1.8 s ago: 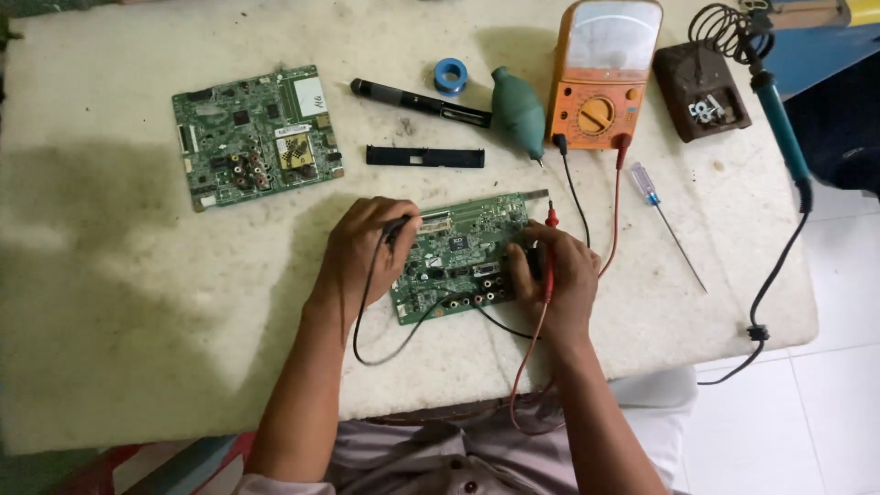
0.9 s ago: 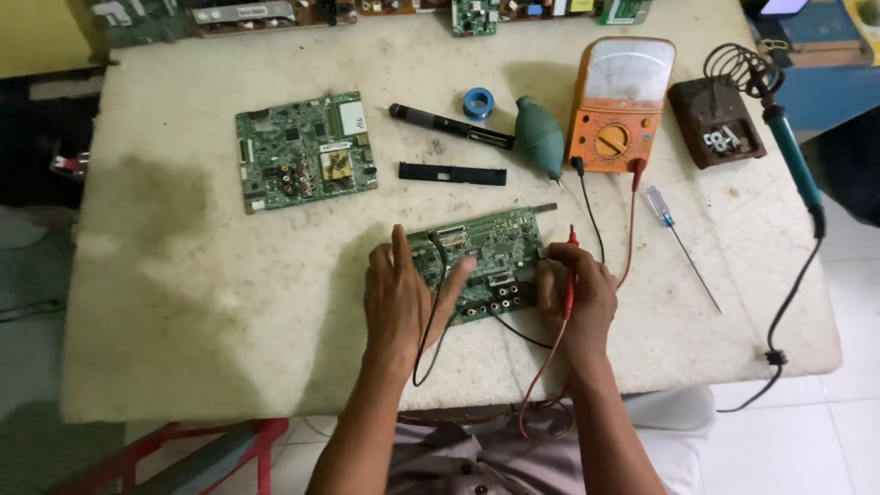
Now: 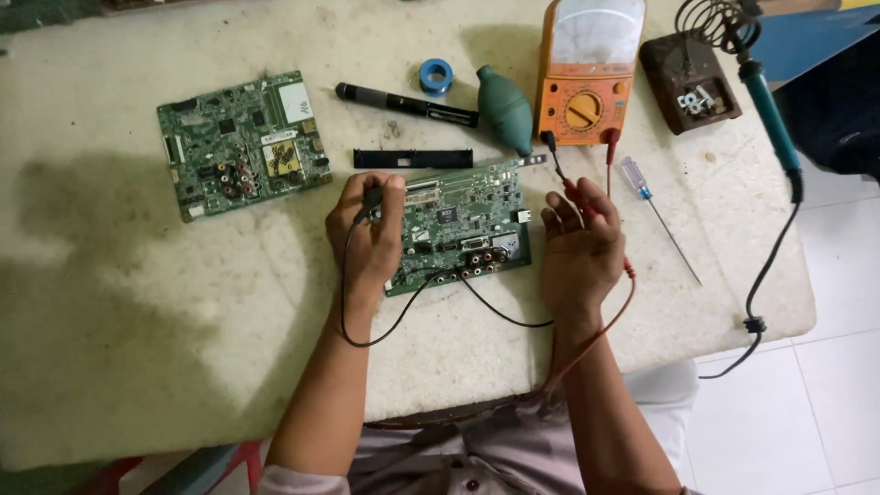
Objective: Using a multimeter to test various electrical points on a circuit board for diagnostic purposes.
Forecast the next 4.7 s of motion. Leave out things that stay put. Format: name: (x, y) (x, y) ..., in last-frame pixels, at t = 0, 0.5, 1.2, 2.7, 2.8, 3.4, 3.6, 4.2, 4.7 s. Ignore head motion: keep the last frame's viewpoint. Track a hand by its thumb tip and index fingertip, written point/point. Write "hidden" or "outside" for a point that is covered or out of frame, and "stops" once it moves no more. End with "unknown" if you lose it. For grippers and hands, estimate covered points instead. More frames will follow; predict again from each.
left hand: (403, 179)/(394, 184) (412, 176)/(405, 170) stops
right hand: (595, 222)/(585, 185) (559, 213)/(569, 203) (557, 193)/(572, 192) (554, 193)/(561, 193) stops

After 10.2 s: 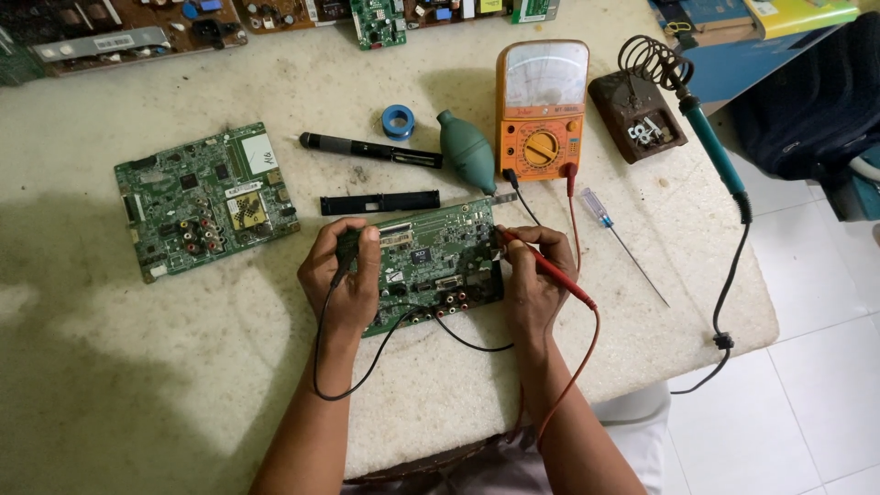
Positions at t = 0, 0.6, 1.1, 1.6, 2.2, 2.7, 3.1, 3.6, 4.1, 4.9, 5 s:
red multimeter probe: (549, 268) (549, 268) (549, 269) (549, 268) (550, 268) (550, 270) (535, 288) (520, 299) stops
right hand: (514, 238)/(519, 239) (515, 239)/(521, 237) (514, 238)/(520, 238) (513, 238)/(519, 236) (513, 238)/(518, 239) (513, 239)/(519, 238) (512, 250)/(517, 247) (497, 252)/(499, 253) stops

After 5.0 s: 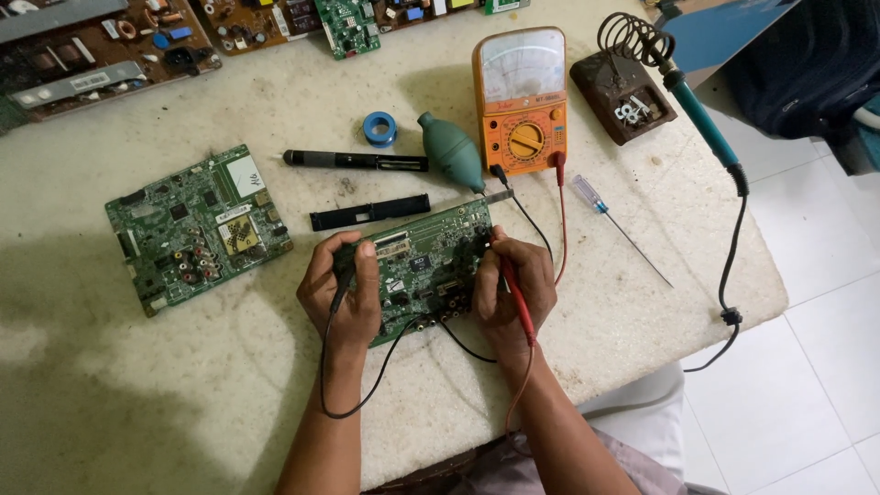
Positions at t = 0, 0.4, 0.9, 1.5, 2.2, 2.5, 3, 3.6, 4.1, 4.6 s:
red multimeter probe: (517, 296) (517, 296) (518, 296) (517, 296) (519, 296) (520, 296) (520, 297) (567, 269) (559, 269) (558, 269)
right hand: (493, 251)/(496, 250) (493, 252)/(495, 250) (493, 253)/(495, 251) (494, 253)/(495, 251) (495, 253)/(497, 253) (495, 253)/(496, 253) (497, 253)/(497, 253) (523, 246)/(538, 234) (519, 247)/(526, 244) (519, 247)/(525, 244)

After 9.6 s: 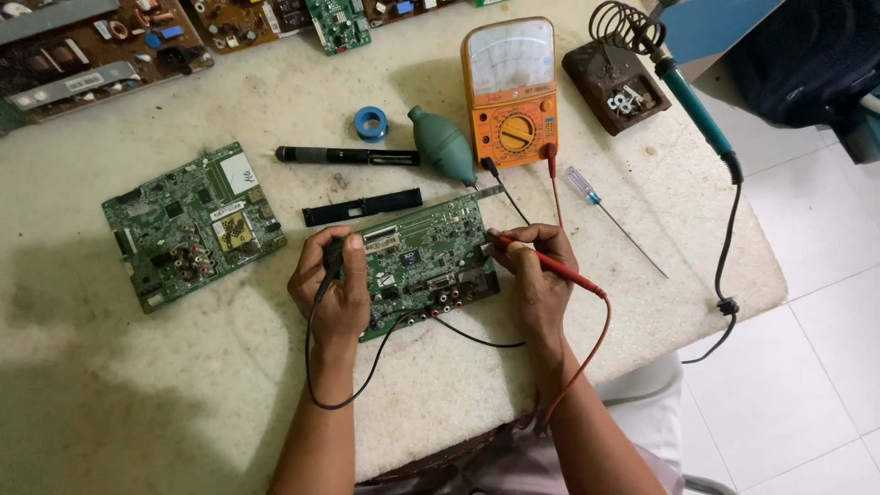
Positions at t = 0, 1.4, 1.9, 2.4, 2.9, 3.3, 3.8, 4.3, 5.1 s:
red multimeter probe: (551, 264) (541, 272) (529, 301) (502, 303) stops
right hand: (510, 243)/(519, 238) (511, 241)/(516, 241) (494, 261)/(515, 266) (484, 265)/(492, 271) stops

